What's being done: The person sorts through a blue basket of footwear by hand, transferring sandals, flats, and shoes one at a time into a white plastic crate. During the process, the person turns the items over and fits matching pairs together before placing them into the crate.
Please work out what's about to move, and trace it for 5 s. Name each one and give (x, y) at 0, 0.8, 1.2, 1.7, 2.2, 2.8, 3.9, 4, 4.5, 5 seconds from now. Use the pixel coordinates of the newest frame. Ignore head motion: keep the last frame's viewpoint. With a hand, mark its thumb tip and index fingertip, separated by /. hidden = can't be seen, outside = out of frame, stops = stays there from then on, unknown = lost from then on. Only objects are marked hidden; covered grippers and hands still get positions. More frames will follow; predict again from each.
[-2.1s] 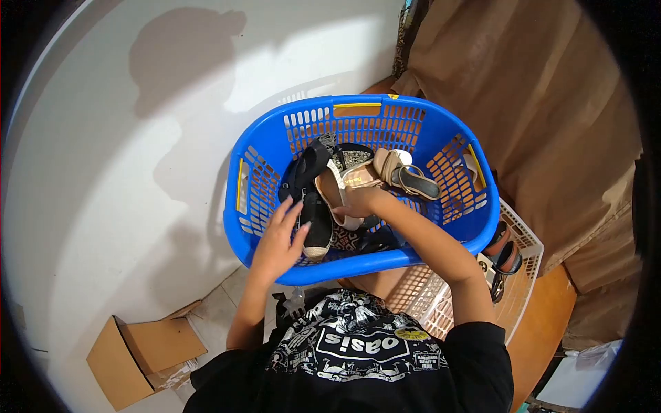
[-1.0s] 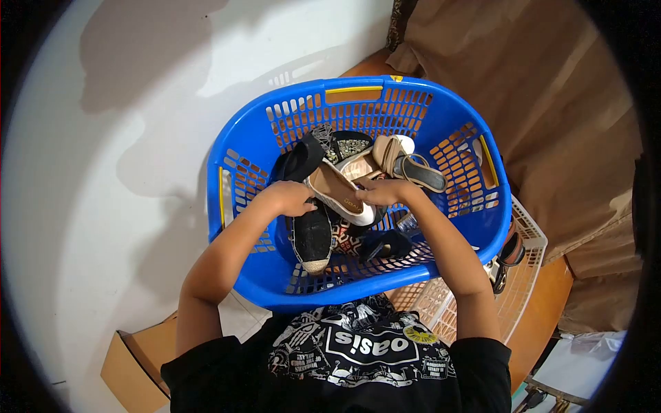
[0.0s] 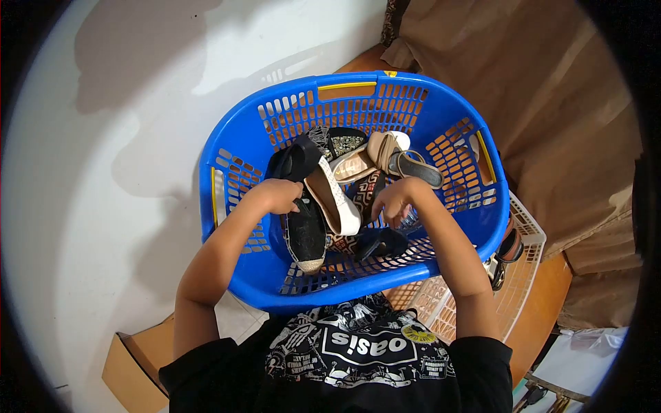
navy blue slide sandal: (389, 237) (388, 221) (388, 162) (454, 175) (523, 246) (508, 226) (506, 233) stops
white quilted flat shoe: (333, 197) (331, 198) (341, 211) (357, 215) stops
left hand: (297, 212)/(295, 196) (308, 203)/(311, 176) (337, 216)/(348, 170) (399, 253)/(414, 188) (509, 259)/(528, 230) (495, 224)/(506, 207) (512, 231)/(523, 210) (521, 220)/(526, 198) (414, 152)/(402, 137) (367, 150)/(361, 156)
right hand: (382, 225)/(380, 222) (373, 216)/(368, 208) (418, 145)/(416, 140) (525, 186)/(516, 186) (547, 281)/(551, 275) (529, 257)/(532, 253) (526, 252)/(543, 243) (530, 246)/(546, 237) (514, 204)/(529, 189) (449, 220)/(451, 204)

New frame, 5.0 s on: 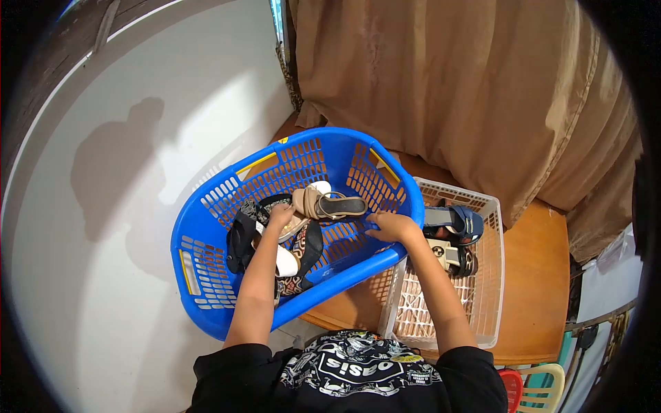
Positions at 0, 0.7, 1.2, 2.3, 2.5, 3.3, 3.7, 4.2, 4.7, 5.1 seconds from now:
beige strappy heeled sandal: (328, 205) (330, 203) (351, 164) (454, 249) (450, 250) stops
white quilted flat shoe: (282, 257) (282, 257) (282, 257) (282, 257) (282, 257) (282, 257) (282, 257) (270, 251) (273, 252) (268, 247)
cream ballet flat with bow: (296, 220) (296, 220) (296, 220) (296, 220) (296, 220) (296, 220) (296, 220) (296, 212) (303, 208) (307, 211)
left hand: (295, 206)/(292, 213) (300, 194)/(301, 200) (303, 159)/(309, 165) (443, 238)/(418, 239) (434, 246)/(407, 243) (412, 181)/(397, 192) (279, 172)/(281, 175) (264, 254)/(266, 250) (268, 261)/(269, 247) (273, 265)/(272, 248)
right hand: (368, 233)/(368, 220) (368, 224)/(368, 211) (415, 192)/(429, 176) (488, 253)/(480, 251) (486, 251)/(478, 248) (462, 211)/(485, 196) (372, 191)/(392, 157) (290, 215)/(293, 214) (290, 238)/(283, 235) (295, 220)/(299, 221)

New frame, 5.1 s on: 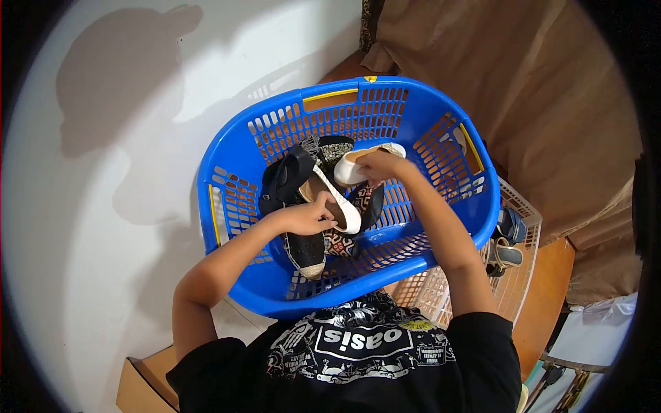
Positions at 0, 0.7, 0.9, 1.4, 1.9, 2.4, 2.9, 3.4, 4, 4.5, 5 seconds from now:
white quilted flat shoe: (332, 201) (328, 204) (336, 206) (362, 203) (344, 198) (333, 188) (316, 192) (304, 196) (300, 197) (308, 206) (306, 214)
cream ballet flat with bow: (368, 163) (389, 149) (395, 138) (401, 135) (354, 148) (352, 149) (345, 159) (334, 166) (332, 167) (335, 160) (330, 165)
left hand: (334, 224)/(332, 202) (334, 232)/(331, 224) (342, 226)/(332, 215) (349, 255)/(347, 221) (340, 235)/(334, 200) (331, 224)/(324, 187) (312, 228)/(308, 181) (297, 235)/(295, 175) (290, 233)/(293, 175) (307, 187)/(294, 152) (296, 149)/(296, 165)
right hand: (360, 173)/(362, 175) (396, 120)/(406, 149) (417, 110)/(415, 137) (423, 124)/(414, 131) (365, 179)/(366, 166) (360, 191)/(359, 172) (351, 213)/(354, 182) (342, 216)/(346, 183) (336, 215)/(330, 179) (345, 210)/(332, 183) (341, 217)/(331, 196)

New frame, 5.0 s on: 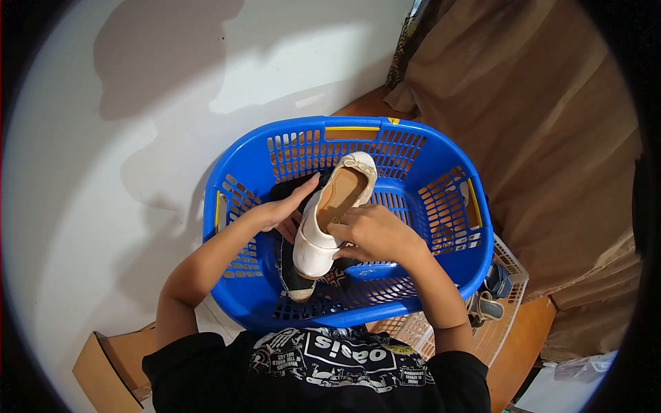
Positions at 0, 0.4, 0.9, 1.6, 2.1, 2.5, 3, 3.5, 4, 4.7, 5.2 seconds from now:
white quilted flat shoe: (310, 243) (295, 246) (277, 175) (286, 180) (292, 183) (292, 184) (296, 181) (301, 179) (291, 181) (288, 176) (259, 186)
cream ballet flat with bow: (340, 198) (325, 193) (303, 166) (304, 176) (325, 175) (326, 171) (330, 167) (334, 164) (324, 166) (322, 161) (274, 154)
left hand: (313, 178)/(307, 190) (320, 190)/(303, 173) (295, 173)/(278, 144) (290, 169)/(300, 155) (281, 157)/(294, 156) (277, 155)/(288, 160) unknown
right hand: (343, 252)/(339, 232) (330, 255)/(323, 252) (330, 202)/(350, 161) (334, 216)/(334, 167) (337, 209)/(337, 165) (345, 202)/(347, 159) (353, 197)/(353, 153) (353, 196)/(356, 154) (334, 195)/(346, 153) (316, 208)/(313, 177) (307, 234)/(328, 179)

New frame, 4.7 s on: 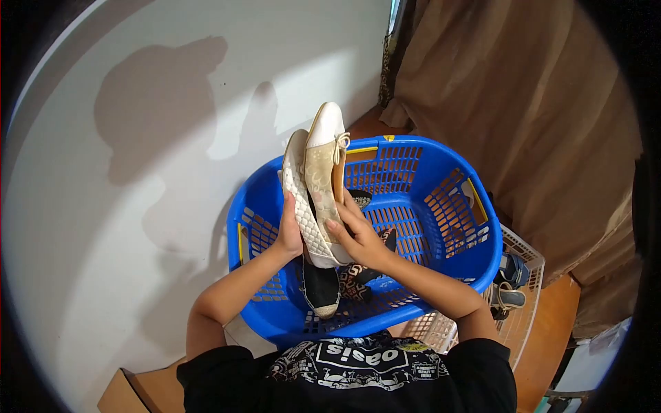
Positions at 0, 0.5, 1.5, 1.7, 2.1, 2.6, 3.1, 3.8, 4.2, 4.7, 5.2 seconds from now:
white quilted flat shoe: (301, 201) (277, 213) (507, 314) (512, 329) (487, 350) (477, 344) hidden hidden hidden hidden hidden
cream ballet flat with bow: (328, 184) (286, 182) (475, 328) (493, 340) (490, 337) (480, 331) (482, 325) (502, 329) stops
left hand: (285, 189)/(310, 174) (244, 189)/(275, 164) (433, 339)/(435, 301) (473, 336)/(473, 318) (475, 321)/(471, 319) (461, 325)/(452, 325) (463, 322)/(459, 318) (483, 304)/(496, 305) (383, 261)/(400, 242) (302, 194)/(278, 176) (325, 228)/(320, 206)
right hand: (329, 225)/(323, 199) (324, 248)/(336, 199) (520, 341)/(517, 318) (524, 358)/(523, 344) (519, 351)/(516, 345) (508, 340)/(506, 336) (507, 332)/(506, 325) (506, 333)/(520, 315) (489, 305)/(501, 284) (429, 257)/(428, 234) (383, 208)/(380, 190)

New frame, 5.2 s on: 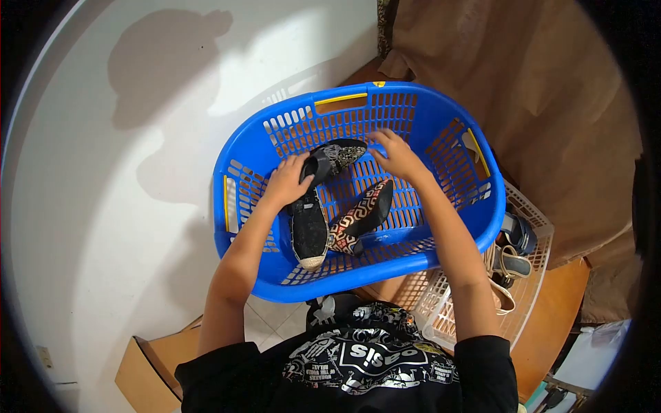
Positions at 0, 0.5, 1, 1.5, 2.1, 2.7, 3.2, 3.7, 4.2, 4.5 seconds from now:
black espadrille mule: (308, 227) (308, 228) (309, 228) (308, 222) (341, 193) (363, 187) (499, 279) (496, 334) (478, 333) (473, 329)
geometric patterned heeled shoe: (359, 216) (359, 217) (371, 211) (386, 202) (400, 200) stops
left hand: (311, 177)/(306, 155) (314, 203)/(307, 184) (308, 219)/(308, 209) (315, 200)/(316, 192) (334, 192)/(333, 183) (332, 184)/(331, 174) (421, 287)/(451, 255) (464, 338)/(496, 309) (446, 331)/(474, 303) (438, 329)/(460, 302)
right hand: (369, 154)/(367, 135) (369, 224)/(348, 206) (384, 215)/(380, 200) (380, 200)/(380, 188) (370, 139)/(354, 153) (407, 130)/(401, 149) (564, 274)/(553, 264) (533, 351)/(523, 345) (506, 341)/(509, 336) (499, 337)/(502, 330)

